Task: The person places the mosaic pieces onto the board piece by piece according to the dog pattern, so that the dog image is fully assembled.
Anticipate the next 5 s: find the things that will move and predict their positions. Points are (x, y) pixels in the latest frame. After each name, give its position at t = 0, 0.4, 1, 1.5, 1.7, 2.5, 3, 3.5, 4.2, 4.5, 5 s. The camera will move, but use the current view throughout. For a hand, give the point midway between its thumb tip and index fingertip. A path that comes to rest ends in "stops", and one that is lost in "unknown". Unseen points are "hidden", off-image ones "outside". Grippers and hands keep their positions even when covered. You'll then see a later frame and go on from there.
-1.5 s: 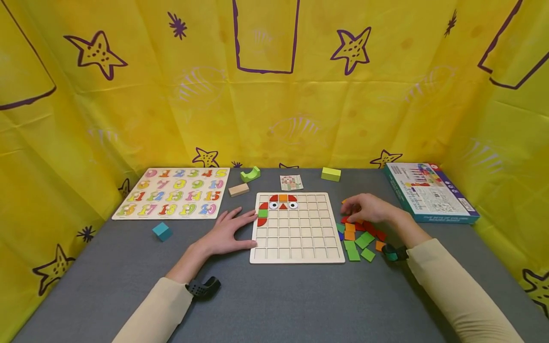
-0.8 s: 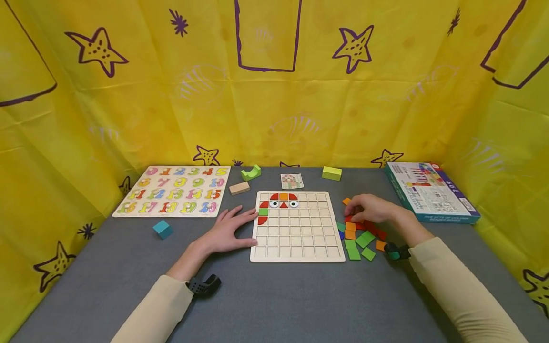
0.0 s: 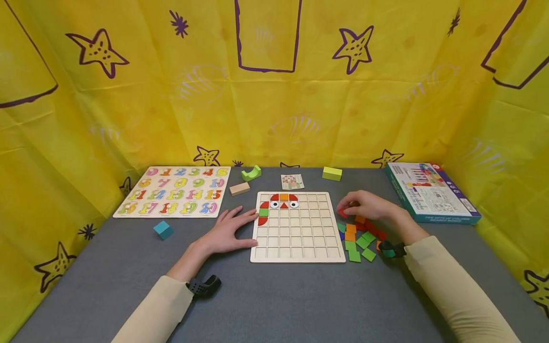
red quarter-circle mosaic piece: (342, 213) (331, 208) (310, 210) (300, 212) (295, 212) stops
right hand: (339, 214) (327, 210) (307, 210) (295, 210) (291, 210) (289, 213) (290, 212) (308, 205) (346, 201) (358, 201) (368, 207)

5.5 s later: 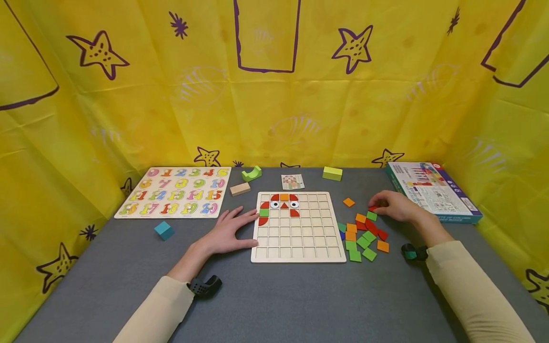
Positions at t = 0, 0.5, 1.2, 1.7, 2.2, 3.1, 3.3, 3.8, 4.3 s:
red quarter-circle mosaic piece: (372, 209) (371, 206) (347, 207) (323, 210) (302, 216) (296, 222) stops
right hand: (371, 210) (368, 206) (344, 206) (321, 209) (300, 216) (295, 223) stops

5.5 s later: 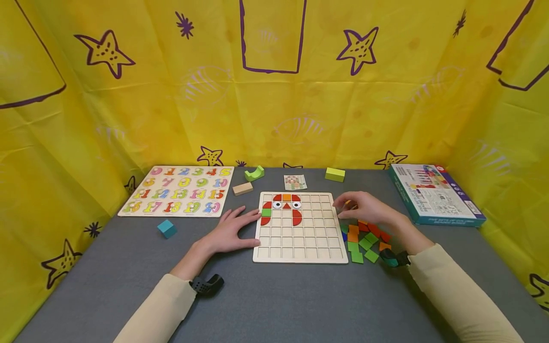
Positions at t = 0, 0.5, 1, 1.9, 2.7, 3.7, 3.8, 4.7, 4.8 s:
red quarter-circle mosaic piece: (363, 228) (363, 228) (363, 227) (361, 222) (329, 213) (301, 205) (298, 206) (281, 208) (280, 208)
right hand: (335, 213) (352, 222) (358, 229) (357, 226) (325, 215) (296, 206) (293, 205) (278, 208) (276, 209)

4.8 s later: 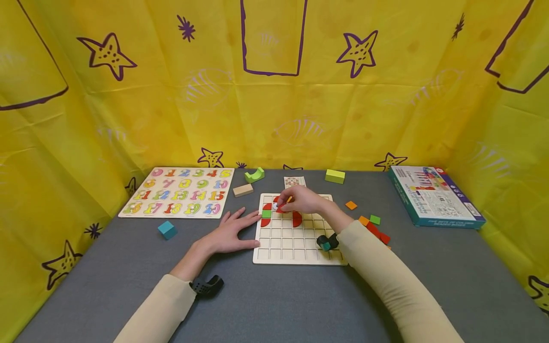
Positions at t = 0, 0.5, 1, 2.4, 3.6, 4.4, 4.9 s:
red quarter-circle mosaic piece: (372, 227) (372, 227) (372, 227) (372, 227) (370, 224) (359, 219) (327, 216)
right hand: (277, 210) (272, 214) (272, 216) (334, 213) (364, 228) (355, 223) (321, 218)

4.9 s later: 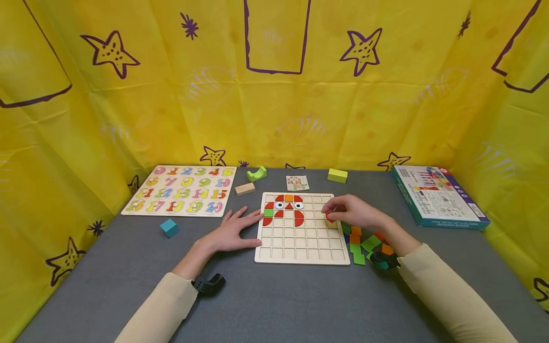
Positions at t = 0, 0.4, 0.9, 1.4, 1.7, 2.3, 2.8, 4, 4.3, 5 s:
red quarter-circle mosaic piece: (329, 215) (304, 212) (284, 218) (279, 221) stops
orange square mosaic piece: (364, 220) (364, 220) (364, 220) (364, 220) (364, 220) (364, 220) hidden (362, 222) (348, 216) (308, 215)
right hand: (323, 218) (298, 215) (279, 220) (273, 222) (273, 224) (286, 217) (319, 211) (355, 220) (343, 214) (302, 212)

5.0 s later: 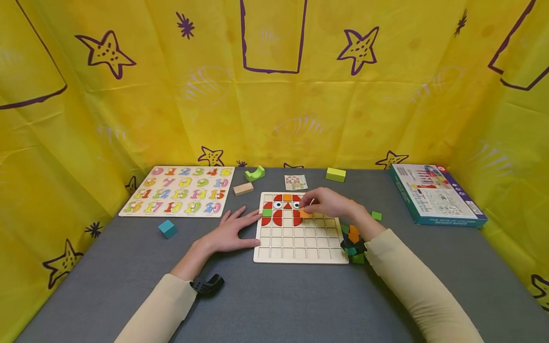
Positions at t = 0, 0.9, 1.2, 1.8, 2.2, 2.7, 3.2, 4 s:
orange square mosaic piece: (306, 214) (288, 220) stops
green square mosaic piece: (377, 215) (377, 215) (377, 215) (377, 215) (377, 215) (377, 215) (375, 217) (342, 210)
right hand: (300, 211) (283, 220) (283, 219) (314, 209) (346, 208) (369, 216) (371, 218) (339, 209)

